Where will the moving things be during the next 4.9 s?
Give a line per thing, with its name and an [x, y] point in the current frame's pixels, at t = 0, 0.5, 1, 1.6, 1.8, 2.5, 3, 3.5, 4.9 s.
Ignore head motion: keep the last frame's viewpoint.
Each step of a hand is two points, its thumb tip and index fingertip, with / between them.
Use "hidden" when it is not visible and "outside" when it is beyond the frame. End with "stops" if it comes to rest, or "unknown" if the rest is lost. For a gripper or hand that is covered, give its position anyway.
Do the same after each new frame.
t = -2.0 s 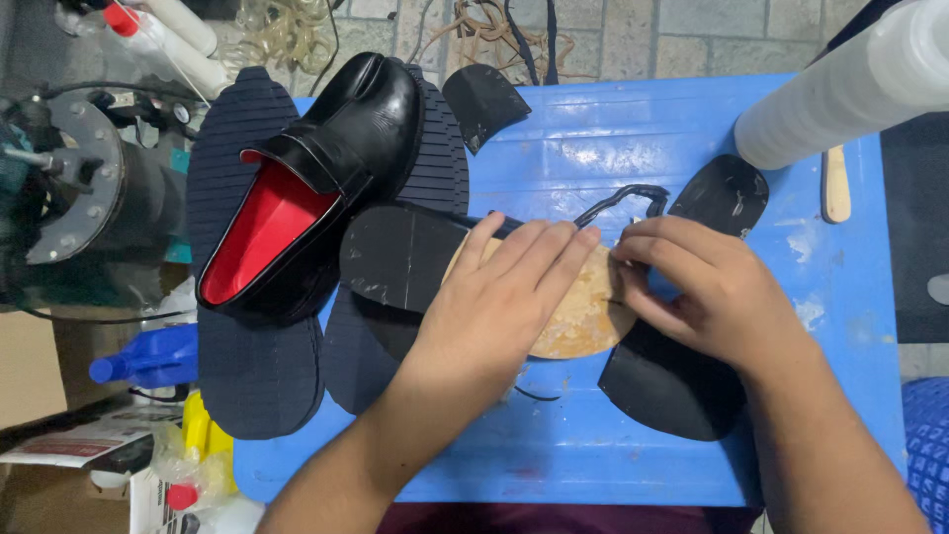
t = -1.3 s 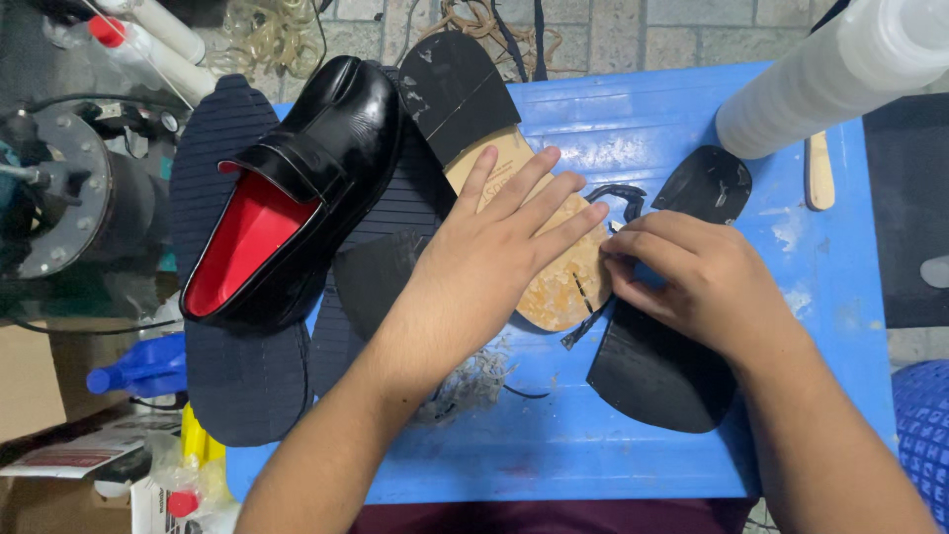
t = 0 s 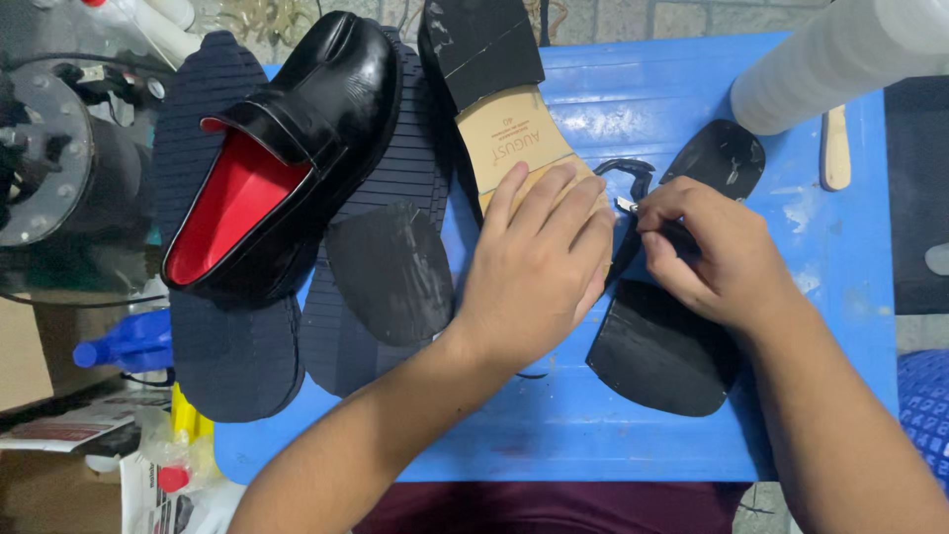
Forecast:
black loafer with tan sole: [519, 148] [521, 159] [510, 163] [509, 160] [510, 160] [528, 152] [523, 157] [525, 156] [500, 164]
left hand: [601, 261]/[606, 217] [608, 257]/[605, 216] [602, 248]/[597, 238] [613, 246]/[602, 249] [621, 252]/[607, 255] [604, 271]/[618, 225] [620, 255]/[617, 253] [617, 249]/[607, 258] [461, 198]/[448, 191]
right hand: [646, 238]/[654, 220] [640, 255]/[640, 231] [627, 265]/[629, 238] [609, 263]/[619, 245] [615, 267]/[614, 241] [636, 266]/[634, 255] [636, 263]/[644, 255] [613, 269]/[629, 235] [601, 275]/[606, 229]

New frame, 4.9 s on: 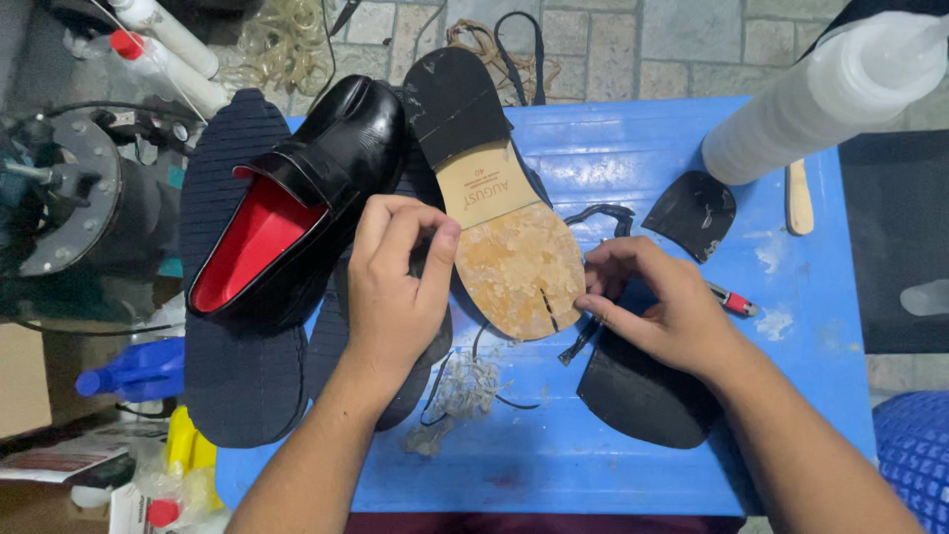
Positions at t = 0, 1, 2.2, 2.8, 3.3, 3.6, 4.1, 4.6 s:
black loafer with tan sole: [492, 200] [496, 210] [469, 319] [472, 317] [471, 320] [470, 314] stops
red and black utility knife: [692, 283] [671, 274] [663, 279] [662, 276] stops
left hand: [454, 230]/[443, 224] [493, 324]/[546, 216] [538, 366]/[514, 241] [542, 352]/[516, 237] [542, 354]/[516, 241] [539, 352]/[513, 237] [539, 353]/[513, 239] [528, 367]/[517, 243]
right hand: [584, 304]/[589, 260] [636, 273]/[645, 248] [604, 273]/[602, 248] [606, 269]/[601, 238] [601, 269]/[591, 239] [593, 266]/[589, 238] [599, 262]/[590, 234] [601, 281]/[596, 251]

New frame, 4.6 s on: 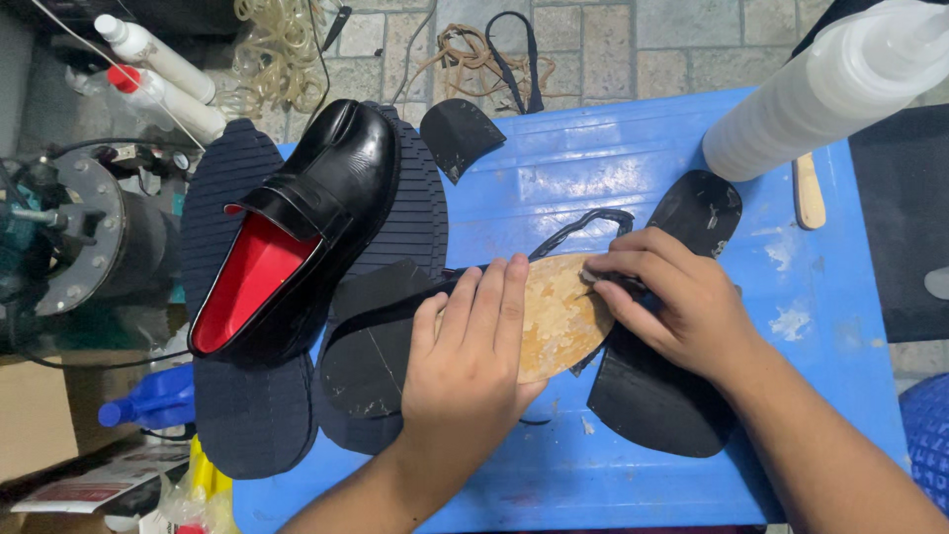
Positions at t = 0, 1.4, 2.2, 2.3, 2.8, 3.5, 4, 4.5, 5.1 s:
red and black utility knife: [660, 286] [639, 290] [640, 295] [645, 295] [686, 282] [704, 304] stops
left hand: [536, 384]/[516, 262] [537, 370]/[523, 257] [568, 300]/[563, 261] [571, 287]/[569, 256] [577, 282]/[572, 258] [574, 275]/[564, 256] [579, 267]/[570, 249] [586, 283]/[577, 272] [597, 287]/[586, 270]
right hand: [605, 293]/[599, 263] [586, 287]/[578, 263] [585, 284]/[580, 262] [592, 289]/[589, 262] [638, 266]/[650, 240] [588, 299]/[588, 265] [584, 273]/[590, 260] [602, 267]/[602, 262] [597, 296]/[589, 273]

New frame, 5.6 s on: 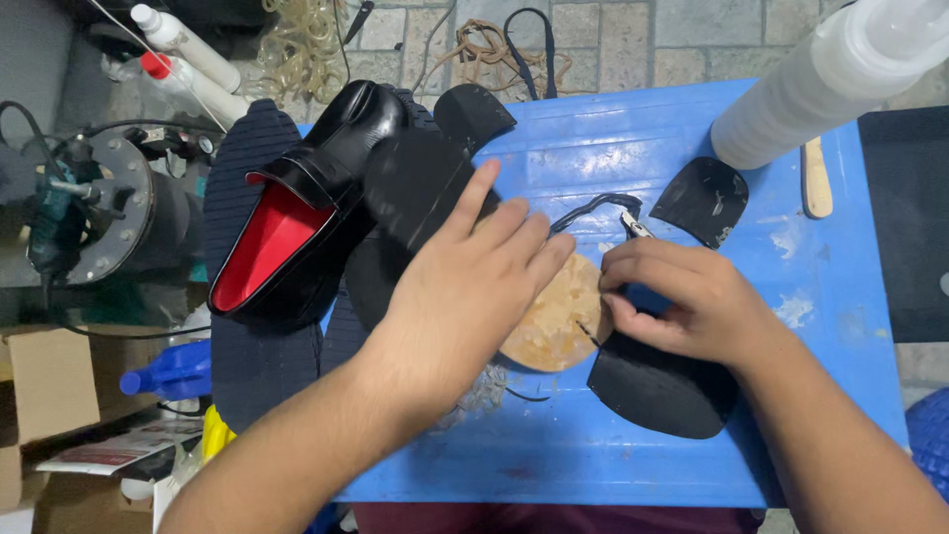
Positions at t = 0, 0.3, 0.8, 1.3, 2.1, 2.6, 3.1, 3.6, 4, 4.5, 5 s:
black loafer with tan sole: [486, 255] [532, 199] [539, 190] [536, 190] [537, 186] [524, 191] [524, 192] [522, 190] [519, 195] [520, 194] [538, 189]
red and black utility knife: [675, 264] [675, 264] [675, 264] [675, 264] [675, 264] [675, 264] [675, 264] [675, 264] [675, 264] [675, 264] [643, 258]
left hand: [520, 282]/[557, 231] [545, 231]/[596, 199] [508, 288]/[580, 228] [582, 296]/[583, 235] [587, 294]/[589, 241] [583, 296]/[598, 266] [600, 279]/[594, 279] [592, 272]/[583, 274] [483, 226]/[480, 242] [509, 285]/[488, 227] [496, 282]/[487, 221]
right hand: [611, 305]/[609, 284] [608, 294]/[606, 266] [604, 285]/[616, 264] [619, 293]/[622, 258] [615, 290]/[623, 272] [616, 299]/[623, 279] [621, 290]/[622, 269] [609, 295]/[605, 276] [606, 301]/[602, 286] [592, 306]/[603, 292] [647, 275]/[664, 247]

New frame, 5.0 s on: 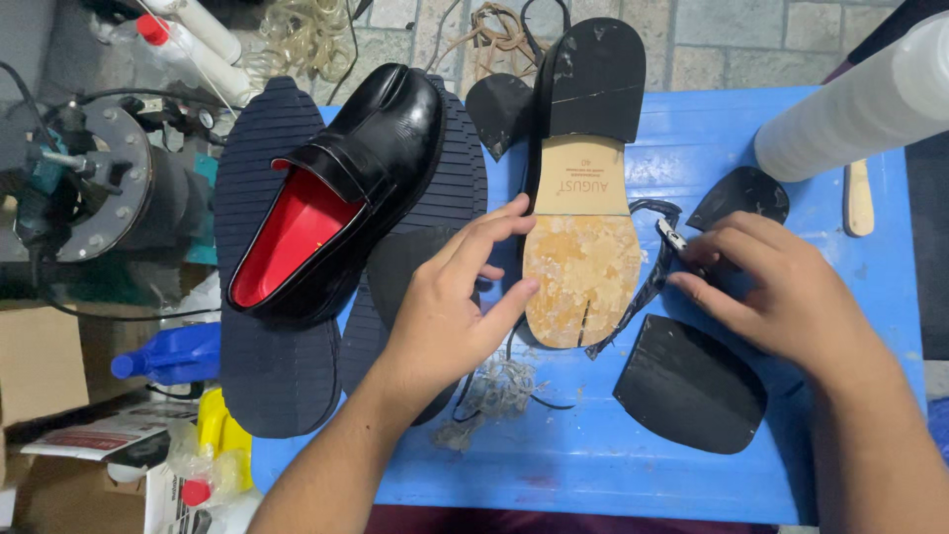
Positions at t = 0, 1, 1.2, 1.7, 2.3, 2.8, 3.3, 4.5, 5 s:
black loafer with tan sole: [584, 190] [575, 186] [575, 183] [581, 185] [554, 187] [569, 182] [577, 175] stops
red and black utility knife: [709, 273] [625, 266] [615, 266] [618, 273] [687, 235] [698, 258] stops
left hand: [531, 285]/[527, 221] [518, 255]/[533, 225] [519, 255]/[532, 225] [521, 264]/[534, 237] [518, 292]/[512, 270] [527, 287]/[512, 264] [532, 274]/[516, 233] [518, 275]/[505, 268] [505, 257]/[495, 260]
right hand: [680, 283]/[701, 255] [574, 304]/[552, 271] [572, 304]/[532, 269] [585, 312]/[534, 272] [656, 210]/[649, 185] [587, 264]/[621, 177] [590, 271]/[640, 188] [580, 282]/[639, 224] [589, 281]/[644, 224]

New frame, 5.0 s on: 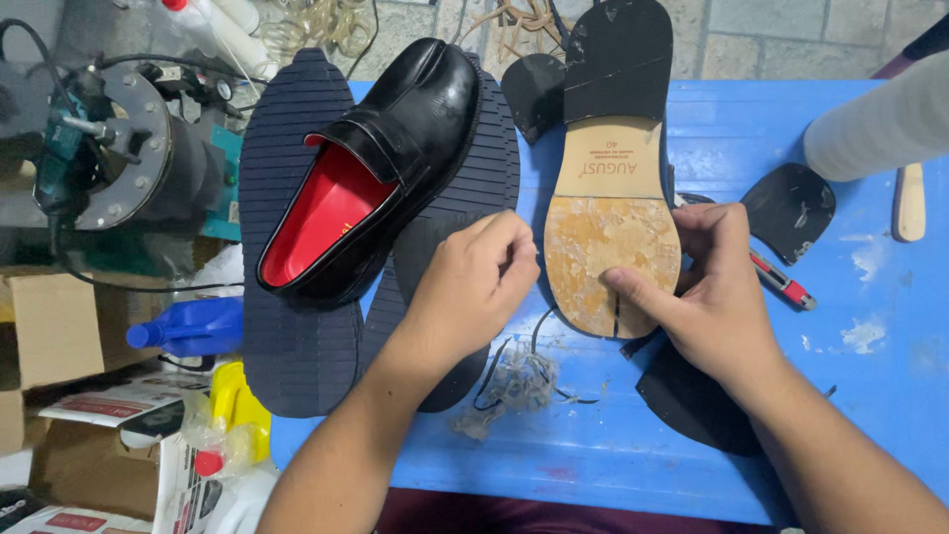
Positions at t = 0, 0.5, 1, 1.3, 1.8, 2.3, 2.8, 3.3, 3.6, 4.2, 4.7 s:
black loafer with tan sole: [611, 172] [608, 175] [595, 190] [596, 190] [601, 204] [606, 208] [600, 208] [608, 206] [607, 206] [607, 206] [602, 199]
red and black utility knife: [753, 258] [753, 258] [753, 258] [730, 244] [729, 264] [704, 281] [695, 278] [706, 270] [699, 270] [702, 268] [690, 266]
left hand: [531, 250]/[520, 252] [562, 271]/[547, 207] [542, 240]/[535, 170] [528, 231]/[529, 167] [544, 268]/[550, 176] [550, 273]/[554, 184] [545, 270]/[550, 181] [551, 272]/[557, 181] [550, 271]/[555, 181] [551, 271]/[557, 183] [550, 262]/[552, 173]
right hand: [614, 279]/[673, 223] [649, 273]/[677, 222] [621, 300]/[629, 281] [696, 256]/[715, 220] [667, 273]/[679, 242] [622, 297]/[614, 253] [619, 294]/[592, 255] [638, 298]/[602, 249] [632, 297]/[592, 256] [637, 278]/[617, 242] [618, 284]/[591, 246]

